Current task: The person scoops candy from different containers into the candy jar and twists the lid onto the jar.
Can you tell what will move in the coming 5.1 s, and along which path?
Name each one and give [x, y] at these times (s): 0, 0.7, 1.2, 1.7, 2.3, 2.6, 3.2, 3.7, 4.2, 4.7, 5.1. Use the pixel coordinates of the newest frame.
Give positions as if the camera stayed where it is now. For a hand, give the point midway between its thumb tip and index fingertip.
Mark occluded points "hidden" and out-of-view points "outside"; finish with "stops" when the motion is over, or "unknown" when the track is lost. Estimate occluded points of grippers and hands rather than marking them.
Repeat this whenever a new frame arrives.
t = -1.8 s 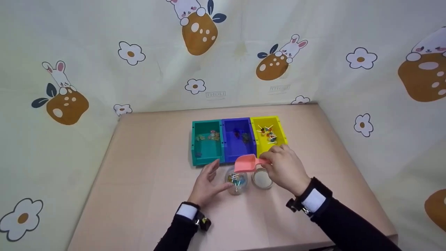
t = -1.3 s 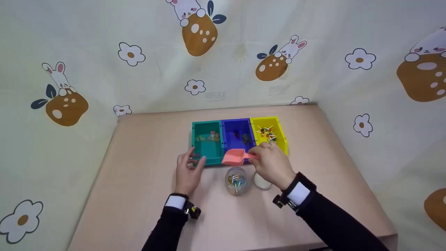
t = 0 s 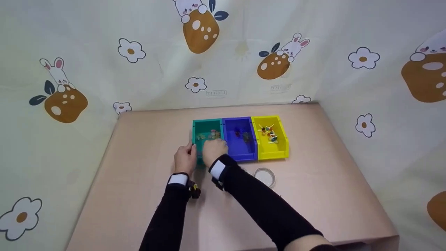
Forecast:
pink plastic scoop: hidden hidden [204, 134] [204, 133] [204, 133] [204, 131] [207, 127] [212, 123] [223, 121] [238, 127] [247, 135]
scoopful of pale orange and yellow candies: [210, 135] [207, 134] [205, 133] [204, 132] [203, 130] [203, 127] [209, 130] [213, 124] [223, 122] [240, 128] [249, 137]
left hand: [192, 144] [192, 145] [192, 144] [192, 145] [192, 144] [191, 145] [191, 144] [187, 142] [188, 139] [204, 151] [218, 166]
right hand: [207, 150] [203, 142] [200, 142] unknown

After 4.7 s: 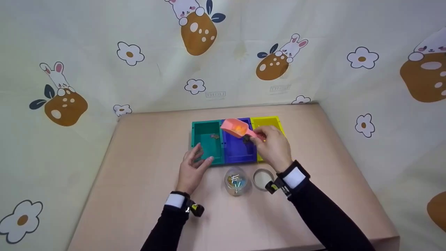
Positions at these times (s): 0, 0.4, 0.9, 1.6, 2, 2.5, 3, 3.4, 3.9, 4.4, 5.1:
pink plastic scoop: [237, 128] [245, 137] [256, 152] [257, 167] [253, 167] [255, 168] [256, 170] [255, 167] [256, 160] [254, 153] [247, 148]
scoopful of pale orange and yellow candies: [238, 130] [247, 138] [257, 153] [258, 168] [251, 169] [234, 179] stops
left hand: [203, 152] [217, 168] [232, 180] [233, 181] [233, 181] [232, 181] [233, 181] [225, 172] [194, 151] [186, 146] [191, 148]
right hand: [250, 138] [260, 146] [272, 161] [270, 168] [263, 167] [264, 167] [266, 171] [266, 170] [268, 167] [266, 161] [251, 152]

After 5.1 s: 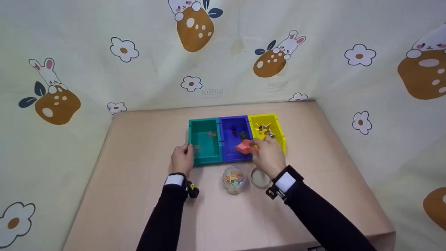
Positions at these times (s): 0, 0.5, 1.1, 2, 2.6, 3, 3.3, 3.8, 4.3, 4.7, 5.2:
pink plastic scoop: [245, 146] [238, 147] [232, 135] [231, 136] [230, 134] [231, 131] [233, 127] [238, 128] [245, 127] [252, 126] [257, 133]
scoopful of blue, red and orange candies: [238, 133] [238, 133] [235, 134] [230, 135] [229, 132] [230, 128] [233, 125] [238, 127] [243, 125] [249, 125] [255, 132]
left hand: [188, 146] [190, 148] [189, 146] [189, 152] [190, 148] [190, 149] [187, 145] [188, 146] [184, 145] [179, 146] [203, 165]
right hand: [249, 150] [239, 148] [235, 138] [234, 140] [235, 141] [237, 140] [239, 141] [243, 144] [252, 138] [260, 136] [267, 142]

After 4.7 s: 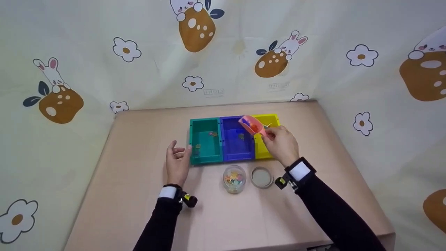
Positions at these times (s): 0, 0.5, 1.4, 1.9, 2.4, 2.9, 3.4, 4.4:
pink plastic scoop: [253, 126] [258, 133] [258, 148] [256, 158] [254, 167] [252, 168] [252, 167] [264, 155]
scoopful of blue, red and orange candies: [250, 125] [255, 133] [255, 148] [254, 158] [250, 169] [249, 171] [234, 178] [234, 178]
left hand: [180, 145] [204, 164] [231, 179] [231, 178] [230, 179] [230, 179] [230, 179] [213, 163]
right hand: [261, 136] [268, 143] [270, 156] [268, 163] [264, 168] [258, 168] [259, 167] [272, 159]

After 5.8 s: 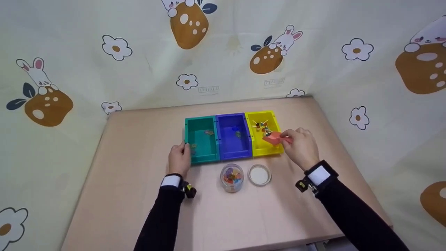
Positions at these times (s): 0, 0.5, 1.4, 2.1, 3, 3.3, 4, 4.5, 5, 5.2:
pink plastic scoop: [274, 138] [268, 142] [258, 131] [258, 129] [266, 130] [268, 132] [271, 133] [270, 137] [269, 140] [266, 144]
scoopful of small lollipops: [263, 128] [263, 128] [259, 126] [257, 126] [265, 129] [266, 130] [267, 132] [267, 135] [265, 138] [262, 141]
left hand: [185, 146] [185, 151] [183, 144] [184, 145] [182, 145] [180, 143] [213, 169] [227, 179] stops
right hand: [279, 141] [270, 145] [263, 139] [263, 142] [270, 145] [272, 146] [277, 148] [277, 151] [278, 153] [276, 155]

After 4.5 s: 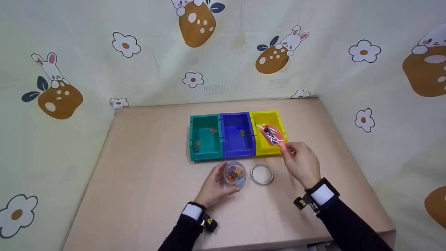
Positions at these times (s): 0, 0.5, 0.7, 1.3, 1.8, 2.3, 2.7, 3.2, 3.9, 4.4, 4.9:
pink plastic scoop: [274, 136] [272, 139] [269, 142] [257, 159] [252, 166] [253, 165] [253, 164] [259, 152] [274, 139] stops
scoopful of small lollipops: [270, 135] [269, 137] [265, 140] [254, 159] [248, 168] [234, 173] stops
right hand: [280, 150] [280, 153] [279, 154] [269, 165] [263, 168] [264, 166] [264, 165] [272, 156] [285, 144] [283, 146] [282, 150]

